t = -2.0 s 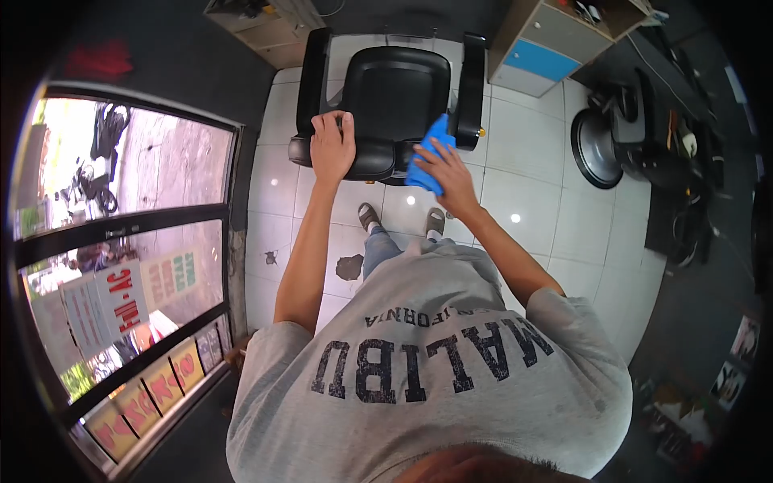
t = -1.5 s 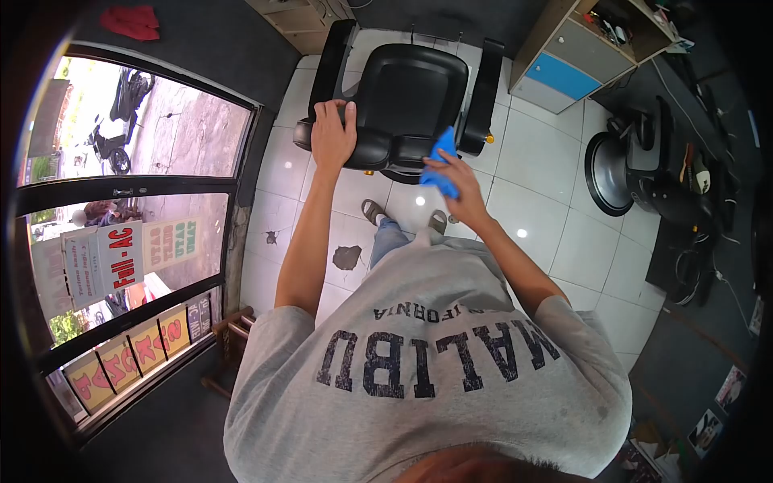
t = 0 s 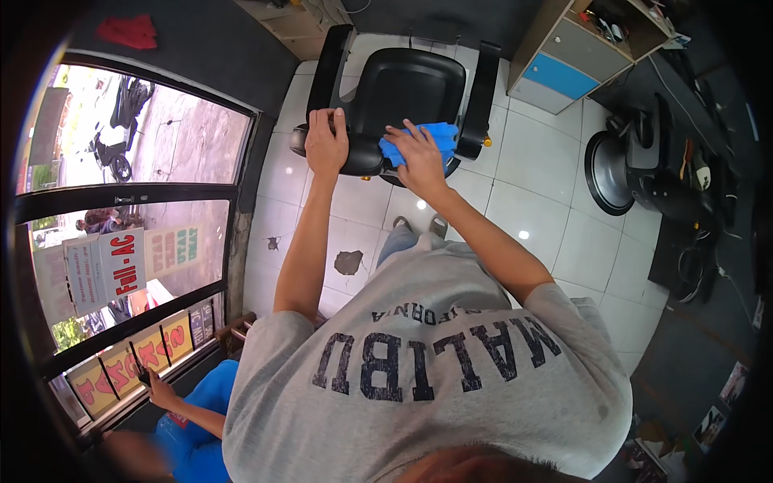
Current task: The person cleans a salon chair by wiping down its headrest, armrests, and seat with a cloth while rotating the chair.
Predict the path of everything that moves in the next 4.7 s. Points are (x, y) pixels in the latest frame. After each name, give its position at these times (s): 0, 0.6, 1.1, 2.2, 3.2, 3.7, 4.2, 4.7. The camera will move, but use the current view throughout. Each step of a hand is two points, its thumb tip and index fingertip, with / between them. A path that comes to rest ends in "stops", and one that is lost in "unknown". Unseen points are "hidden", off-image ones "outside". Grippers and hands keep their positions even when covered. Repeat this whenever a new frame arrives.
blue cleaning cloth: (425, 140) (417, 158) (413, 146) (387, 154) (331, 134) (387, 147) (305, 135) (316, 129)
black salon chair: (401, 109) (395, 110) (394, 107) (388, 105) (396, 108) (393, 106) (392, 105) (373, 100)
left hand: (340, 111)/(335, 117) (334, 111)/(331, 116) (330, 111)/(328, 117) (297, 120)/(298, 124) (282, 131)/(289, 136) (282, 138)/(287, 143) (284, 149)/(291, 153) (340, 148)/(323, 160)
right hand: (410, 160)/(388, 138) (419, 179)/(393, 163) (411, 171)/(387, 148) (395, 183)/(367, 166) (346, 140)/(324, 127) (398, 168)/(369, 157) (318, 136)/(301, 128) (326, 130)/(312, 124)

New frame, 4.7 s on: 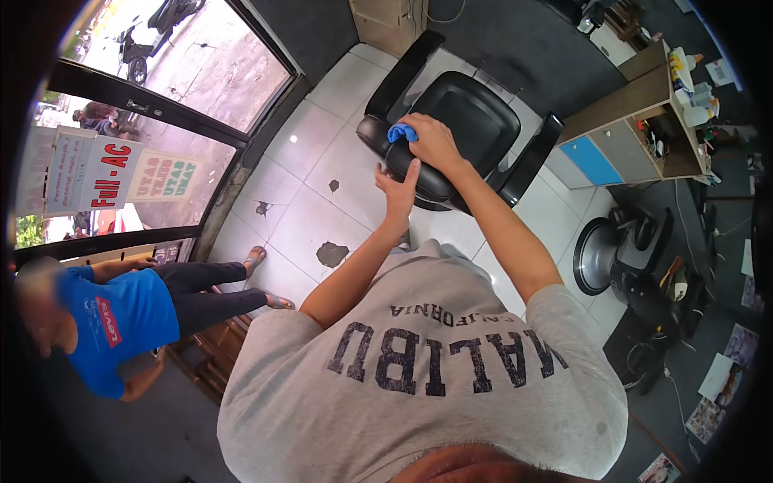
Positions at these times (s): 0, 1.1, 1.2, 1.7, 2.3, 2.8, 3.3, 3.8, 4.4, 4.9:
blue cleaning cloth: (402, 133) (393, 145) (393, 129) (385, 134) (436, 174) (453, 179) (444, 153) (495, 197) (475, 177) (499, 189)
black salon chair: (460, 130) (449, 127) (449, 127) (446, 130) (445, 133) (456, 135) (463, 136) (465, 141) stops
left hand: (413, 161)/(382, 161) (421, 165)/(388, 165) (422, 164)/(388, 168) (423, 168)/(389, 160) (369, 134)/(354, 125) (401, 111)/(388, 98) (401, 111)/(391, 101) stops
right hand: (412, 139)/(400, 127) (411, 148)/(388, 141) (407, 131)/(388, 122) (405, 151)/(380, 146) (446, 197)/(428, 180) (444, 213)/(428, 197) (443, 154)/(445, 145) (483, 223)/(480, 198) (472, 179)/(471, 169) (494, 191)/(494, 181)

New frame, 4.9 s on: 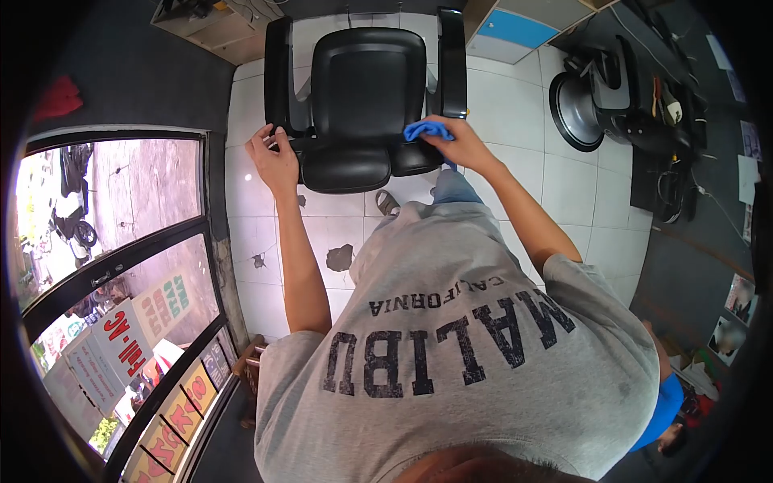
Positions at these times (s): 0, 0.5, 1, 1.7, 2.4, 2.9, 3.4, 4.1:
blue cleaning cloth: (426, 130) (411, 126) (386, 136) (360, 137) (322, 137) (379, 135) (342, 138) (331, 133)
black salon chair: (365, 103) (378, 90) (387, 72) (384, 69) stops
left hand: (281, 129)/(271, 126) (270, 135)/(262, 136) (330, 140)/(318, 140) stops
right hand: (422, 136)/(416, 126) (412, 134)/(403, 125) (392, 137)/(378, 137) (365, 135)/(349, 135) (317, 147)/(313, 139) (378, 139)/(369, 137) (342, 140)/(332, 140) (337, 132)/(321, 129)

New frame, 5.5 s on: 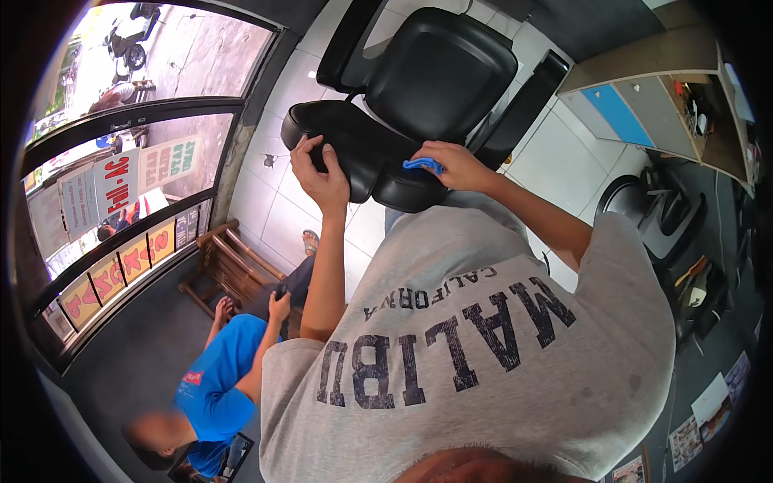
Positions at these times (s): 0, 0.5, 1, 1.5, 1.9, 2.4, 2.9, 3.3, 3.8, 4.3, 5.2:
blue cleaning cloth: (423, 164) (407, 152) (407, 159) (419, 143) (425, 165) (432, 146) (436, 148) (400, 122) (427, 145) (465, 171) (499, 156)
right hand: (424, 169)/(413, 162) (422, 153)/(397, 148) (418, 159)/(393, 159) (418, 156)/(393, 155) (425, 173)/(408, 165) (445, 149)/(424, 140) (435, 148)/(426, 142) (401, 124)/(391, 119) (430, 150)/(421, 143) (474, 176)/(456, 163) (494, 164)/(486, 153)

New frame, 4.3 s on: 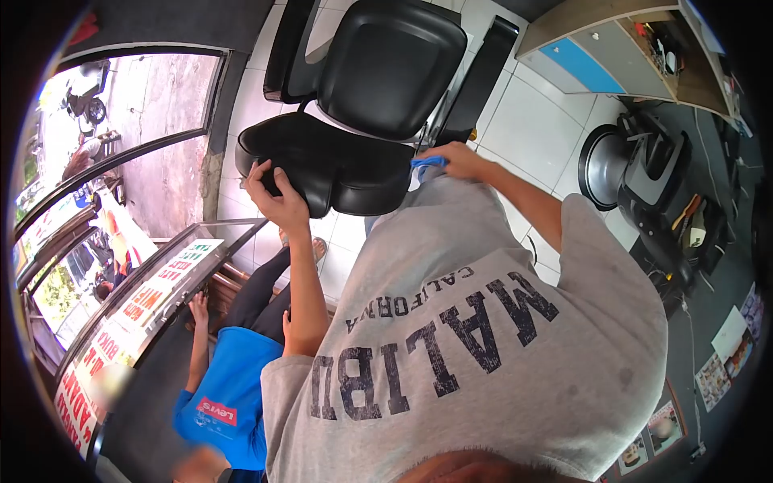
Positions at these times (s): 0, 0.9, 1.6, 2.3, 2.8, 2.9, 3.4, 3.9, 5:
blue cleaning cloth: (426, 165) (460, 140) (472, 102) (457, 228) (449, 230) (451, 219) (547, 150) (527, 108) (477, 107)
left hand: (277, 170)/(268, 164) (276, 172)/(269, 166) (277, 177)/(270, 172) (421, 246)/(399, 237) (446, 230)/(439, 227) (456, 219)/(447, 218) (538, 182)/(530, 163) (339, 194)/(317, 196) (312, 177)/(288, 181)
right hand: (436, 168)/(416, 159) (456, 149)/(446, 140) (479, 96)/(470, 81) (456, 227)/(454, 210) (462, 215)/(467, 181) (476, 206)/(473, 175) (555, 128)/(535, 131) (521, 93)/(522, 98) (495, 111)/(467, 112)

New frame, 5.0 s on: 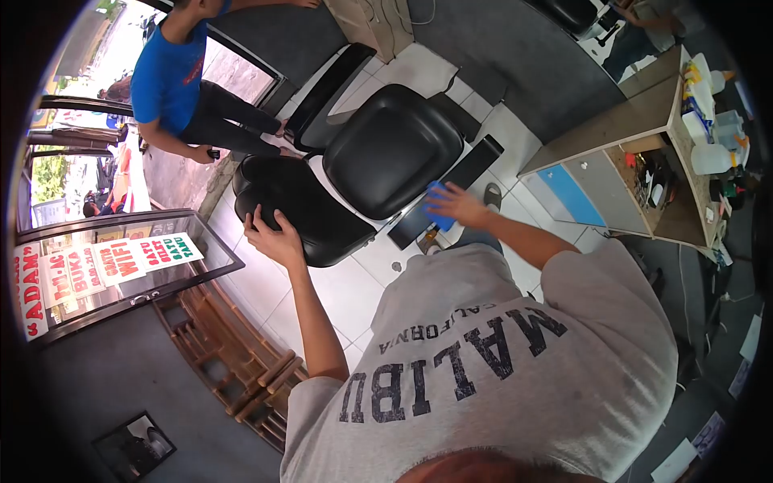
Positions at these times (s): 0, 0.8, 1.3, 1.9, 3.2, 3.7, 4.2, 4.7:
blue cleaning cloth: (440, 208) (436, 210) (478, 157) (455, 208) (492, 154) (408, 238) (470, 123) (415, 193)
left hand: (276, 210)/(259, 206) (277, 210)/(260, 207) (277, 211)/(261, 207) (277, 210)/(262, 206) (277, 211)/(263, 207) (278, 211)/(263, 207) (270, 212)/(248, 223) (267, 211)/(246, 226)
right hand: (456, 216)/(429, 210) (453, 223)/(425, 214) (467, 176)/(468, 148) (455, 181)/(443, 190) (467, 159)/(463, 150) (403, 229)/(398, 226) (457, 127)/(467, 121) (402, 212)/(403, 207)

